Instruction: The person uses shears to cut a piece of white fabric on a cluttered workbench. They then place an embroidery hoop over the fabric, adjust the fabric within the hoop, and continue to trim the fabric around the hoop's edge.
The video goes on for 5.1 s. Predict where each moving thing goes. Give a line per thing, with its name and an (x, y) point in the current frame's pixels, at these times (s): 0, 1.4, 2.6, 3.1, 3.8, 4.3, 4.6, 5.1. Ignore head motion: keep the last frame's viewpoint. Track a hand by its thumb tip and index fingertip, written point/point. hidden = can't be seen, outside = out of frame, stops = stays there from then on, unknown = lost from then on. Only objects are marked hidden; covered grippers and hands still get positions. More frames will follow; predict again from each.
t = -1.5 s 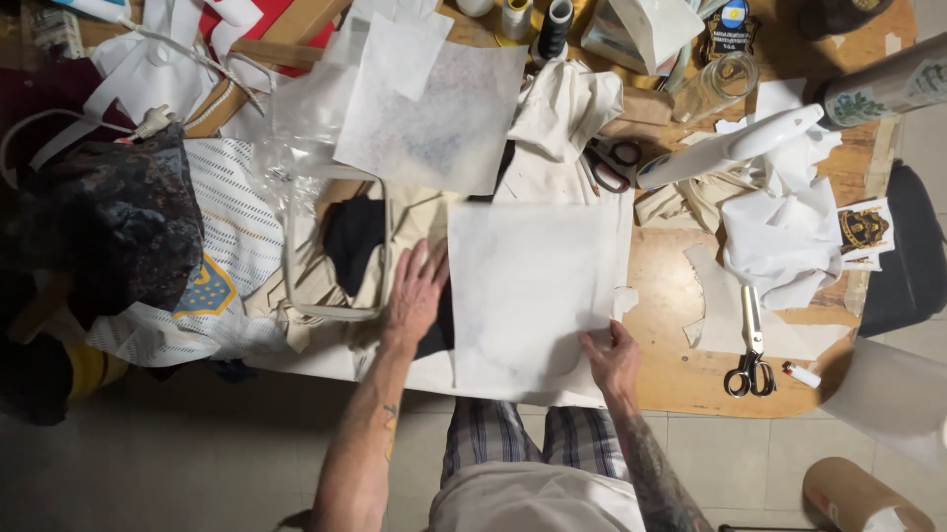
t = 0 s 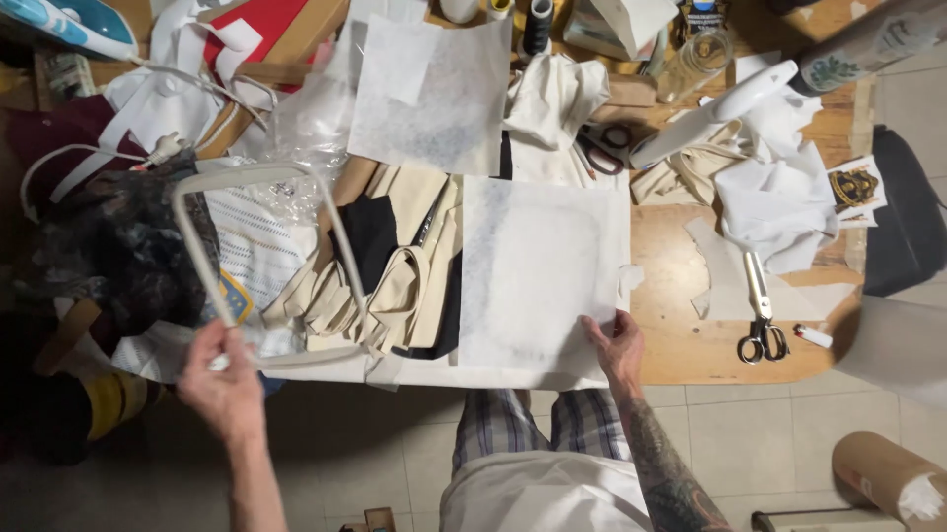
rectangular embroidery hoop: (269, 266) (548, 271) stops
left hand: (235, 331)/(226, 320) (500, 295)/(506, 258) (530, 232)/(547, 207) (528, 210)/(543, 200) (534, 275)/(553, 217) (509, 296)/(538, 220) (497, 295)/(529, 219) (495, 295)/(526, 217)
right hand: (584, 318)/(601, 322) (589, 299)/(600, 259) (601, 250)/(608, 253) (597, 253)/(610, 252) (597, 252)/(610, 252) (570, 324)/(588, 243) (577, 336)/(578, 250) (581, 342)/(579, 252)

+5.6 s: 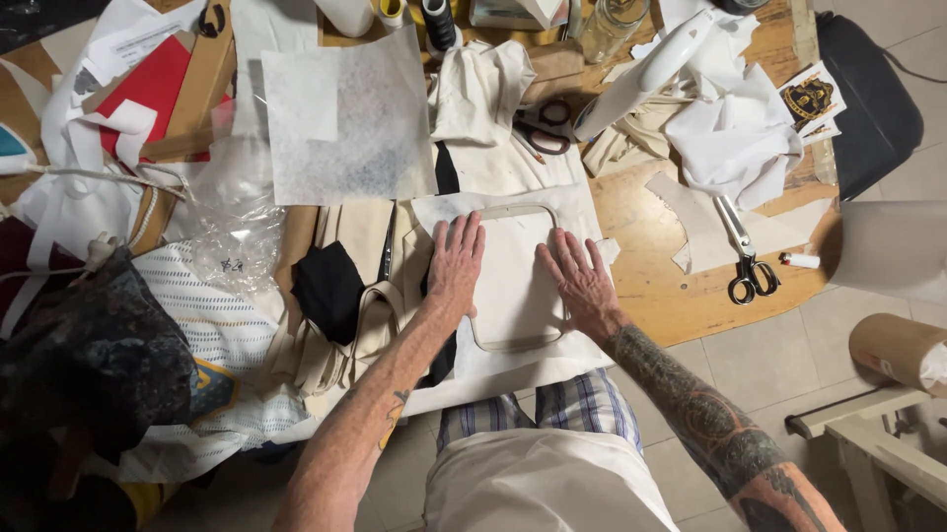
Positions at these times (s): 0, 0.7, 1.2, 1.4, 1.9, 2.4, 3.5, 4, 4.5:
rectangular embroidery hoop: (515, 276) (515, 277) (518, 276) (521, 278) (518, 273) (516, 269) (519, 278) (540, 324) (535, 323)
white fabric sheet: (515, 276) (513, 277) (515, 276) (518, 278) (515, 273) (513, 269) (516, 278) (537, 323) (532, 322)
left hand: (473, 317)/(481, 230) (473, 316)/(481, 229) (469, 313)/(483, 228) (469, 316)/(483, 229) (467, 305)/(483, 227) (533, 348)/(570, 284) (488, 334)/(462, 313) (511, 387)/(488, 372) (497, 350)/(495, 349)
right hand: (568, 334)/(540, 247) (533, 357)/(534, 276) (526, 353)/(532, 277) (534, 265)/(549, 211) (559, 247)/(548, 205) (562, 329)/(577, 320) (562, 346)/(576, 342) (580, 410)/(583, 400) (556, 404)/(558, 395)

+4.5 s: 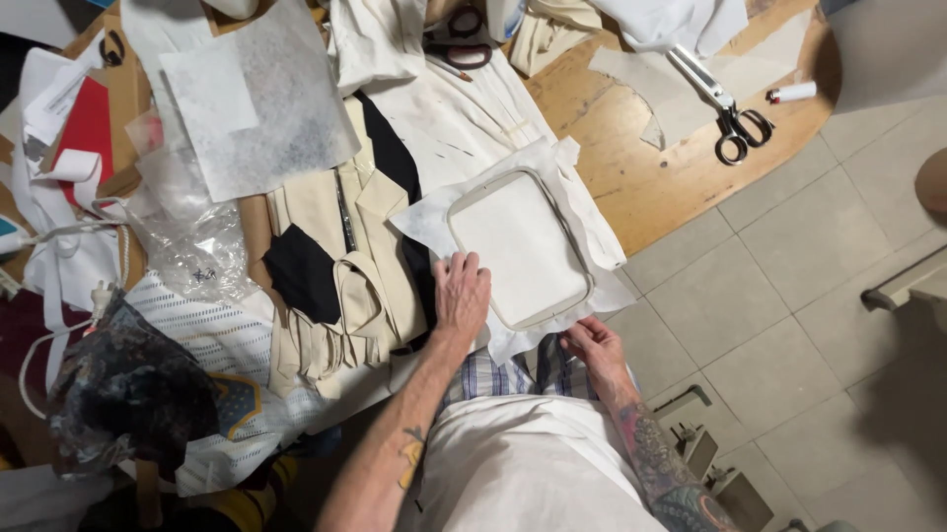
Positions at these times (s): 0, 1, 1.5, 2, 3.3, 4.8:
rectangular embroidery hoop: (521, 248) (520, 249) (521, 248) (521, 245) (501, 197) (500, 185)
white fabric sheet: (518, 248) (517, 249) (518, 248) (518, 246) (490, 209) (488, 197)
left hand: (485, 284)/(481, 283) (419, 361)/(398, 343) (416, 379)/(401, 365) (489, 293)/(468, 282) (476, 316)/(462, 296) (492, 313)/(475, 298)
right hand: (568, 326)/(569, 317) (570, 321)/(568, 320) (578, 326)/(573, 323) (577, 313)/(576, 315) (609, 274)/(588, 263) (640, 258)/(637, 268)

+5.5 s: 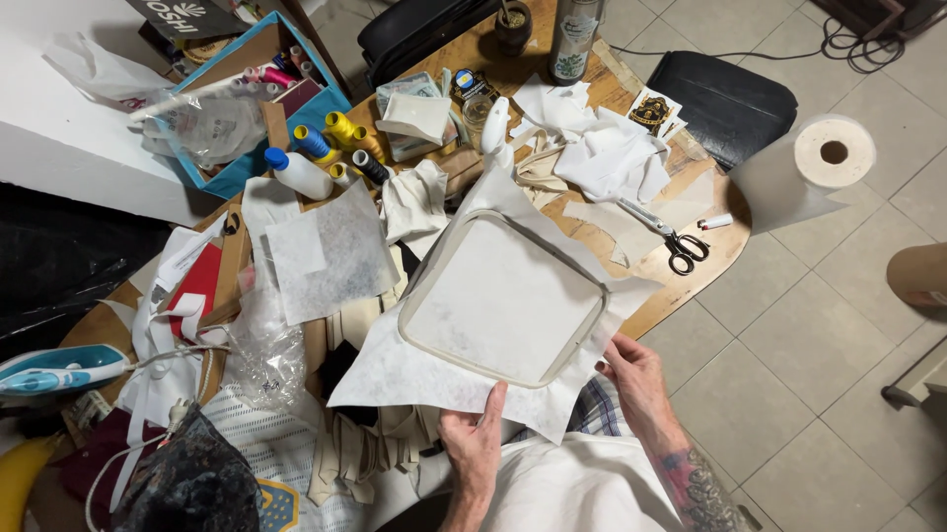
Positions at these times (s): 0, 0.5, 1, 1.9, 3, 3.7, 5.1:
rectangular embroidery hoop: (503, 299) (511, 322) (504, 344) (516, 351) (508, 344) (471, 261) (521, 335)
white fabric sheet: (496, 307) (499, 331) (493, 349) (505, 359) (508, 350) (461, 272) (518, 336)
left hand: (502, 387)/(486, 383) (476, 394)/(459, 386) (453, 399)/(420, 412) (453, 396)/(434, 370) (449, 369)/(444, 352) (430, 338)/(422, 340) (510, 402)/(496, 395)
right hand: (597, 338)/(589, 333) (576, 269)/(573, 243) (571, 269)/(556, 255) (572, 287)/(559, 259) (492, 296)/(474, 255) (564, 325)/(573, 309) (565, 382)/(582, 375)

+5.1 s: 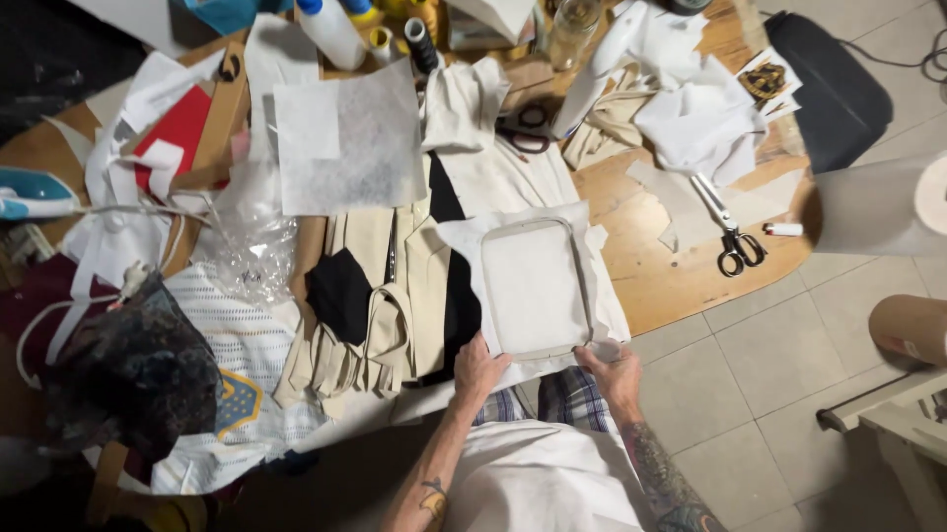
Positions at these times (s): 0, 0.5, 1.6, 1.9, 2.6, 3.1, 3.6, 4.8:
rectangular embroidery hoop: (536, 290) (538, 286) (533, 284) (527, 290) (528, 289) (530, 290) (508, 284) (508, 287)
white fabric sheet: (533, 290) (535, 286) (531, 287) (527, 290) (528, 289) (530, 290) (508, 284) (508, 287)
bundle of cream fabric strips: (370, 303) (370, 303) (370, 303) (344, 287) (261, 261) (285, 278) stops
large black fabric piece: (459, 281) (459, 281) (459, 281) (459, 281) (362, 285) (368, 276) stops
small black fabric scrap: (337, 294) (337, 294) (337, 294) (318, 287) (270, 271) (239, 261) stops
clear plastic bag: (252, 236) (252, 236) (252, 236) (252, 236) (170, 223) (182, 209) stops
left hand: (507, 355)/(492, 343) (493, 288)/(479, 307) (449, 285)/(453, 285) (406, 312)/(373, 282) (290, 266)/(283, 239) (480, 300)/(450, 287) (477, 284)/(474, 300) (495, 349)/(493, 362)
right hand: (570, 350)/(587, 346) (574, 278)/(592, 295) (569, 282)/(591, 287) (566, 299)/(584, 306) (581, 312)/(594, 312) (569, 292)/(583, 281) (545, 265)/(561, 274) (544, 231)/(555, 230)

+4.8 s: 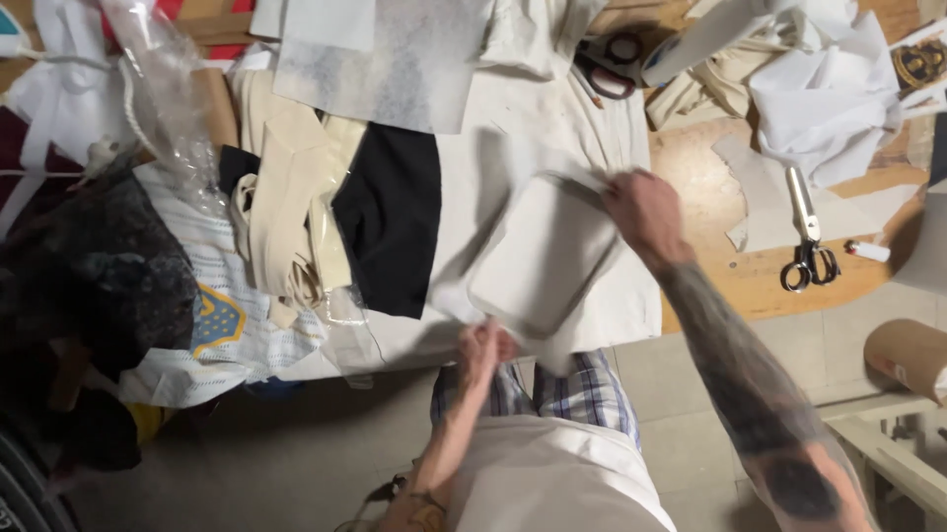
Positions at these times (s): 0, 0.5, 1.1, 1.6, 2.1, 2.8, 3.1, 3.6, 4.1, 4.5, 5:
rectangular embroidery hoop: (542, 254) (536, 257) (534, 257) (533, 254) (534, 252) (525, 243) (524, 246) (523, 234) stops
white fabric sheet: (542, 254) (536, 257) (534, 257) (533, 254) (534, 252) (525, 243) (524, 246) (523, 234) stops
left hand: (512, 318)/(505, 328) (467, 275)/(455, 294) (454, 241)/(438, 259) (457, 224)/(447, 234) (472, 205)/(462, 215) (475, 248)/(474, 271) (473, 244)/(472, 263) (483, 228)/(470, 258) (491, 259)/(485, 278) (492, 256)/(485, 274) (509, 296)/(506, 313)
right hand: (600, 199)/(612, 201) (605, 247)/(623, 261) (602, 220)/(631, 227) (597, 214)/(620, 228) (603, 233)/(620, 251) (538, 189)/(553, 193) (544, 191)/(552, 197) (548, 201)/(575, 201) (581, 229)/(584, 236) (577, 229)/(587, 240) (591, 256)/(594, 266)

